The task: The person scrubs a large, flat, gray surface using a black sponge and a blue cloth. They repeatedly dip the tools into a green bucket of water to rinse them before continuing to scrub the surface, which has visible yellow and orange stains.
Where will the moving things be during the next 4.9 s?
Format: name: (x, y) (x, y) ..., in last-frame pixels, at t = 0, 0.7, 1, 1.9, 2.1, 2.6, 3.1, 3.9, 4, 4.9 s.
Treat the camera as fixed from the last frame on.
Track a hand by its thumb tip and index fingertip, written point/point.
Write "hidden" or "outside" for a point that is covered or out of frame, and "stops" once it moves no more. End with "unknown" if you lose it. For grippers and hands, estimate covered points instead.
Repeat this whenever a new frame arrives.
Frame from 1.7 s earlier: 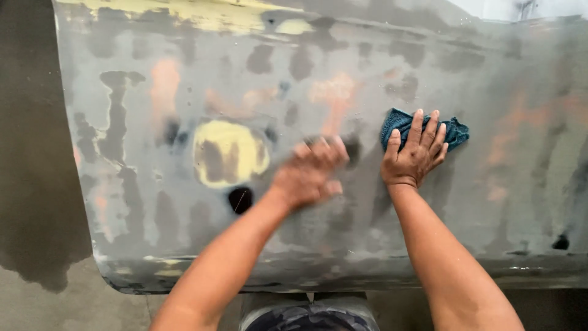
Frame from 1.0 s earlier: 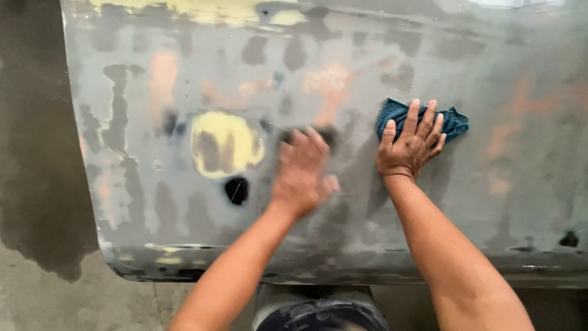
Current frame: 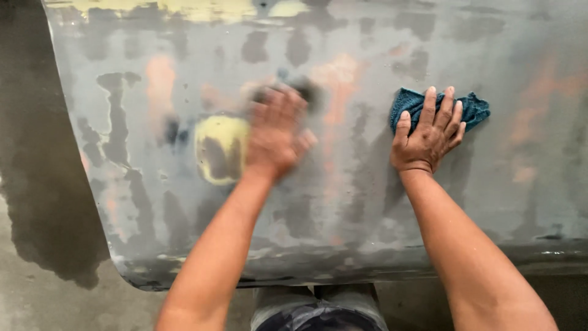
black sanding sponge: (285, 95) (356, 154) (272, 65) (318, 177) (284, 171) (265, 160) (262, 160) (242, 155) (210, 149) (210, 163)
blue cloth: (437, 111) (440, 113) (440, 113) (441, 114) (449, 118) stops
left hand: (311, 134)/(297, 95) (347, 176)/(340, 130) (319, 95)/(282, 58) (327, 216)/(320, 175) (310, 207)/(298, 172) (293, 195)/(276, 162) (293, 194)/(275, 160) (278, 184)/(253, 153) (251, 176)/(221, 149) (250, 191)/(221, 163)
right hand: (405, 114)/(431, 90) (406, 114)/(433, 90) (406, 115)/(434, 89) (408, 117)/(434, 91) (378, 110)/(408, 75) (313, 60)/(365, 17) (302, 114)/(322, 72) (240, 88)/(248, 41) (214, 86)/(226, 35) (333, 110)/(355, 67)

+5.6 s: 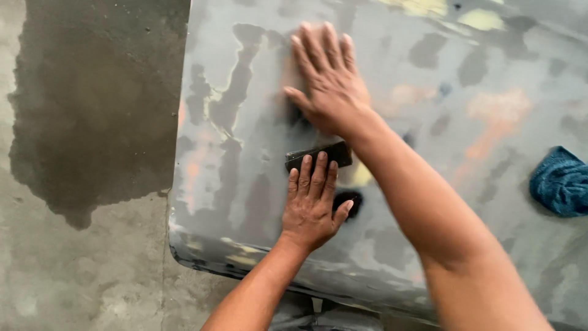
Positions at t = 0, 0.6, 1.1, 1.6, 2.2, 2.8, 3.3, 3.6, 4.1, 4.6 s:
black sanding sponge: (318, 158) (319, 158) (321, 156) (333, 134) (428, 95) (519, 178) (434, 144) (369, 127) (245, 161) (294, 197)
blue cloth: (564, 183) (564, 183) (564, 183) outside (580, 160) (582, 160) (585, 160) outside (304, 184) (440, 53)
left hand: (348, 202)/(331, 162) (348, 200)/(331, 161) (351, 198)/(332, 159) (364, 173)/(345, 134) (452, 145)/(443, 99) (504, 228)/(531, 187) (434, 196)/(450, 150) (383, 177)/(376, 132) (280, 187)/(252, 158) (320, 234)/(305, 196)
right hand: (287, 89)/(297, 38) (332, 106)/(338, 61) (419, 139)/(437, 93) (535, 158)/(581, 130) (570, 159)/outside (574, 162)/outside (573, 161)/outside (567, 151)/outside (305, 221)/(291, 187) (406, 86)/(424, 52)

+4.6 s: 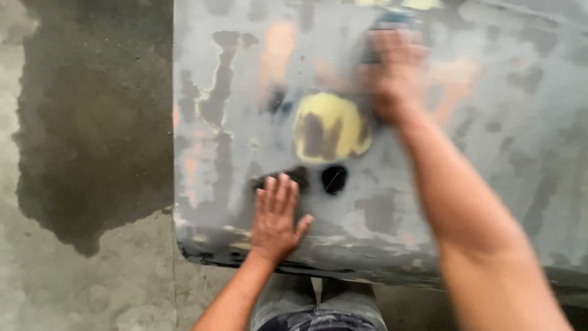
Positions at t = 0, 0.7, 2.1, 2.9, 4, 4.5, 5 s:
black sanding sponge: (280, 182) (291, 172) (214, 214) (198, 229) (174, 51) outside outside
blue cloth: (393, 39) (415, 157) (408, 150) (332, 211) (233, 53) outside outside
left hand: (309, 213)/(290, 180) (318, 208)/(300, 169) (253, 222)/(219, 206) (215, 262)/(207, 230) (174, 96)/(186, 63) outside outside
right hand: (368, 71)/(376, 39) (388, 174)/(401, 147) (387, 163)/(406, 138) (314, 224)/(332, 203) (212, 77)/(224, 43) outside outside

